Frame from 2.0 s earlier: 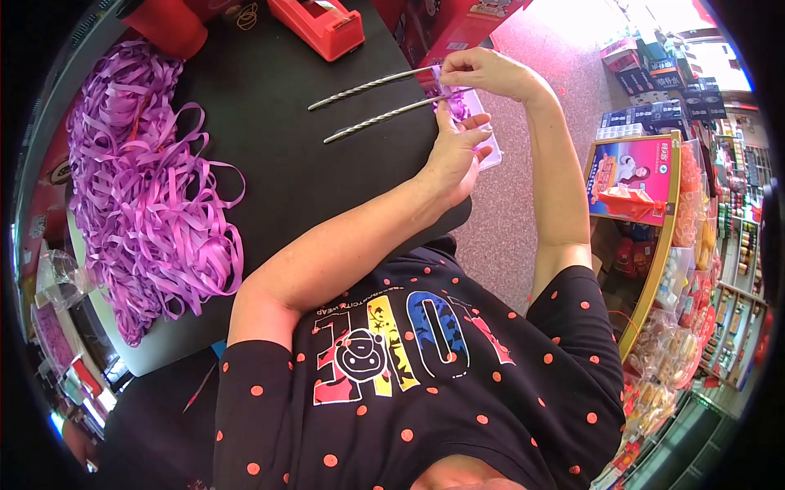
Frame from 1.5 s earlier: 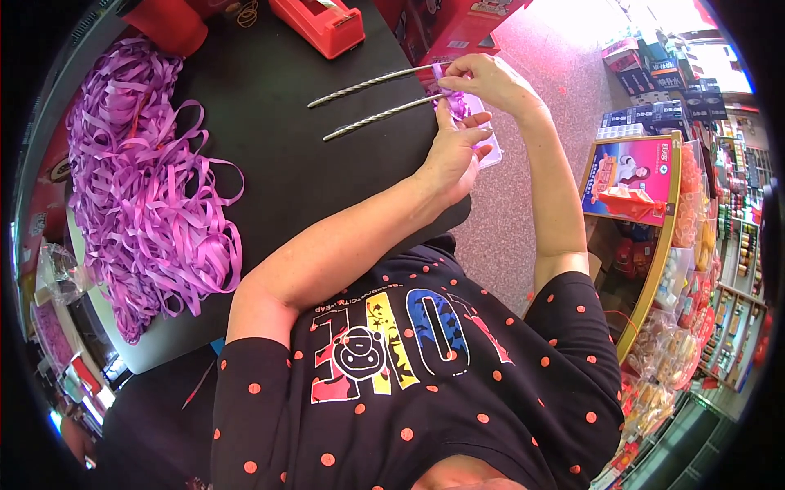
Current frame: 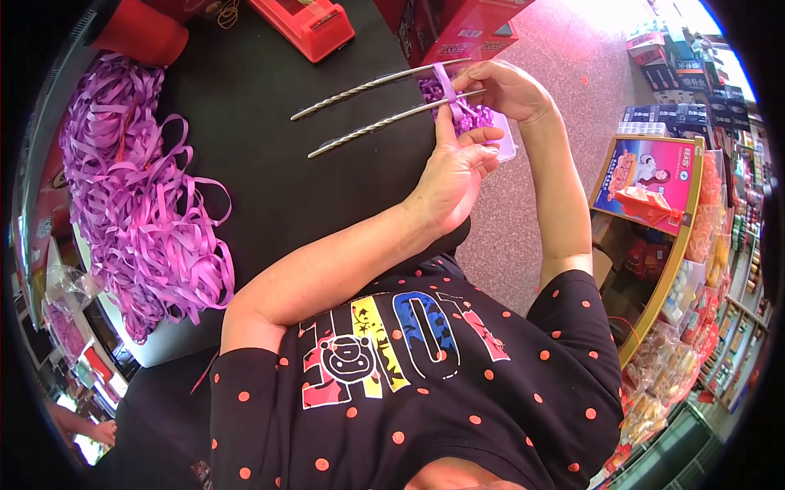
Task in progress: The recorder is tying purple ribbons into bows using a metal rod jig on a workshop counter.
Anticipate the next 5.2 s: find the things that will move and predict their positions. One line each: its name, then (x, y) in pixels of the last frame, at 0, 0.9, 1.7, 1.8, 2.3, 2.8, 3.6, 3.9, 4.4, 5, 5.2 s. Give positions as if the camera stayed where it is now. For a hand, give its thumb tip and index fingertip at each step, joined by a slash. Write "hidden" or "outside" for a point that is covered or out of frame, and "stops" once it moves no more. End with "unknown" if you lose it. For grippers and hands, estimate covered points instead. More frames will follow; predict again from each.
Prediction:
purple ribbon: (446, 86) (449, 91) (443, 79) (444, 77) (448, 83) (450, 83) (456, 73) hidden hidden hidden hidden
left hand: (490, 151)/(463, 98) (491, 151)/(461, 97) (495, 157)/(460, 94) (497, 157)/(459, 93) (498, 158)/(458, 99) (497, 158)/(470, 97) (446, 236)/(482, 179) (174, 262)/(160, 241) (187, 183)/(181, 177) unknown
right hand: (473, 70)/(459, 80) (444, 86)/(431, 88) (446, 90)/(461, 83) (447, 92)/(461, 85) (467, 75)/(480, 68) (459, 81)/(461, 84) (451, 54)/(443, 50) (513, 65)/(503, 65) (512, 110)/(507, 101) (537, 143)/(531, 132) (565, 132)/(561, 117)

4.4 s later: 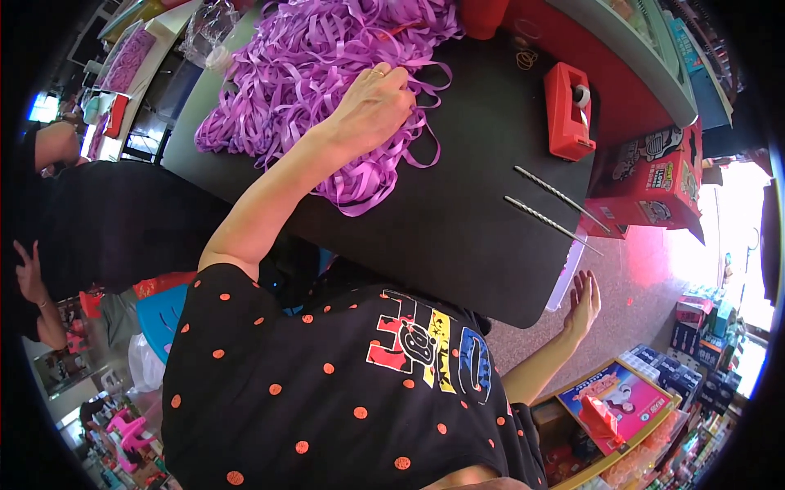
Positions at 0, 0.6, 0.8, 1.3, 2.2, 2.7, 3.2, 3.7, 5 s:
purple ribbon: hidden (283, 34) outside (644, 271) (586, 217) (585, 218) (576, 223) (567, 224) (550, 220)
left hand: (405, 110)/(407, 103) outside unknown
right hand: (591, 279)/(590, 271) (587, 310)/(588, 301) (613, 315)/(617, 305) (650, 309)/(648, 295) (583, 224)/(577, 218) (583, 223)/(575, 217) (585, 226)/(575, 218) (564, 217)/(564, 211) (529, 235)/(530, 227)

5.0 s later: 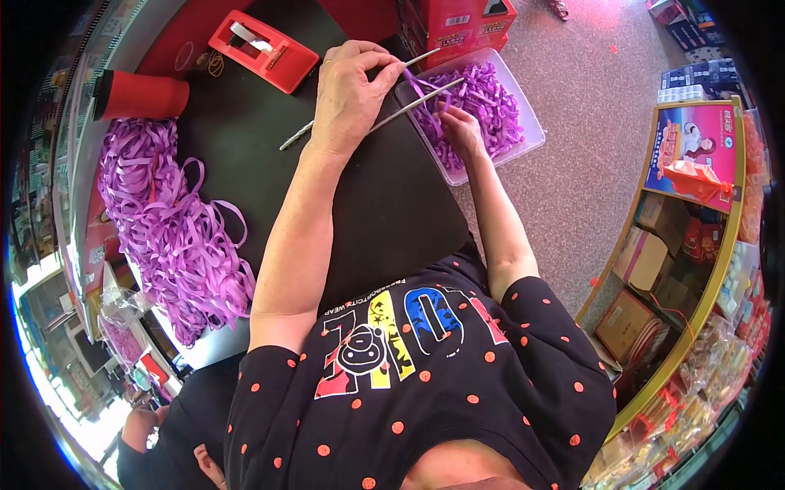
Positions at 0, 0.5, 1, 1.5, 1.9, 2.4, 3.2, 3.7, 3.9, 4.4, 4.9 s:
purple ribbon: (420, 94) (421, 109) (434, 130) (470, 160) (483, 163) (409, 18) (439, 82) (456, 123) (457, 123) (407, 55) (429, 80)
right hand: (441, 114)/(437, 106) (443, 146)/(448, 141) (467, 204)/(467, 198) (515, 257)/(520, 254) (544, 270)/(555, 251) unknown

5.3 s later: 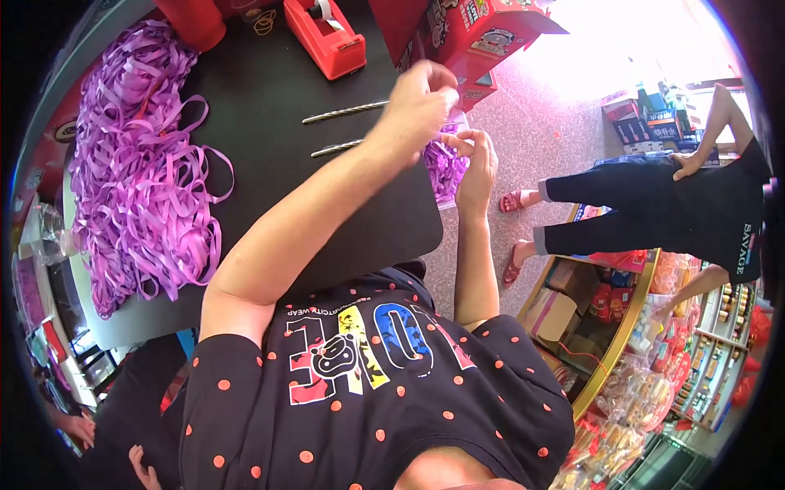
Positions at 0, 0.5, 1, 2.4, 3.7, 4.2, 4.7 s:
purple ribbon: (451, 122) (433, 114) stops
left hand: (450, 94)/(449, 87) (440, 127)/(470, 131) (440, 121)/(469, 123) (441, 122)/(471, 122) (475, 157)/(439, 126) stops
right hand: (483, 133)/(459, 135) (485, 120)/(464, 125) (492, 110)/(483, 110) (369, 47)/(373, 52) (485, 157)/(484, 152) (450, 115)/(449, 116) (437, 116)/(444, 112)

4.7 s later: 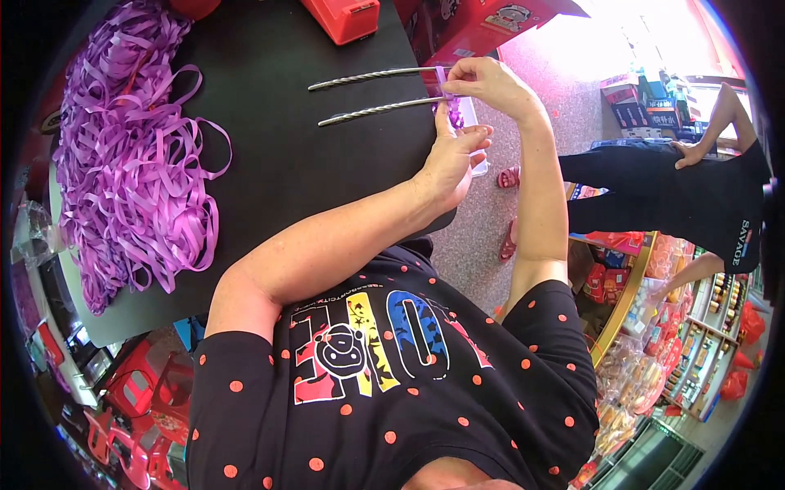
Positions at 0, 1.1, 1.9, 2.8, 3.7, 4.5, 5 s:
left hand: (488, 130)/(451, 100) (479, 139)/(442, 110) (477, 145)/(446, 103) (473, 144)/(449, 105) (479, 145)/(448, 103) (480, 144)/(451, 101) (491, 143)/(460, 116)
right hand: (446, 87)/(453, 84) (443, 93)/(424, 96) (456, 85)/(446, 87) (446, 89)/(426, 91) (447, 85)/(459, 85) (466, 84)/(467, 82) (466, 61)/(473, 50)

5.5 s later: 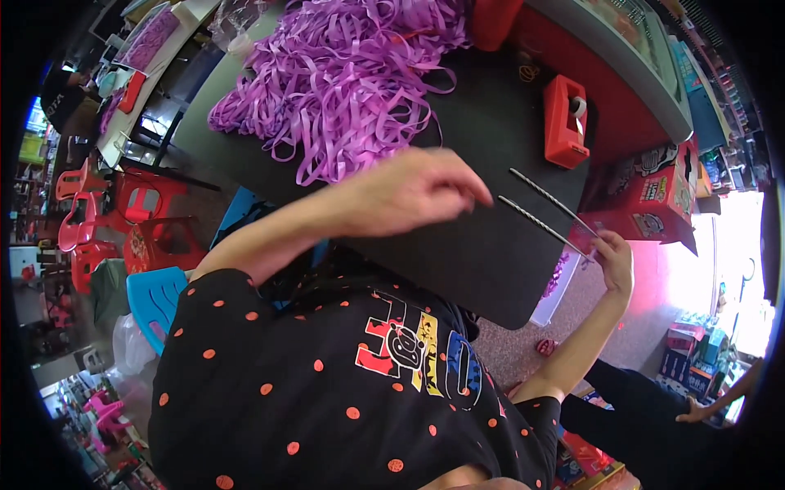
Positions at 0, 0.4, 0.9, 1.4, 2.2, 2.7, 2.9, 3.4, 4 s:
purple ribbon: hidden hidden (390, 26) (608, 251) (606, 302) (569, 232) (568, 235) (569, 225) (555, 225)
left hand: (458, 203)/(478, 199) (397, 86)/(387, 77) outside (743, 197)/(721, 211) (547, 180)/(546, 171) (598, 225)/(597, 222) (591, 218)/(592, 212) (578, 219)/(578, 211) (576, 214)/(575, 206)
right hand: (597, 240)/(596, 233) (581, 271)/(583, 264) (609, 325)/(615, 315) (709, 265)/(701, 209) (626, 265)/(624, 255) (586, 241)/(590, 242) (578, 236)/(581, 238) (575, 231)/(575, 224) (534, 239)/(535, 236)

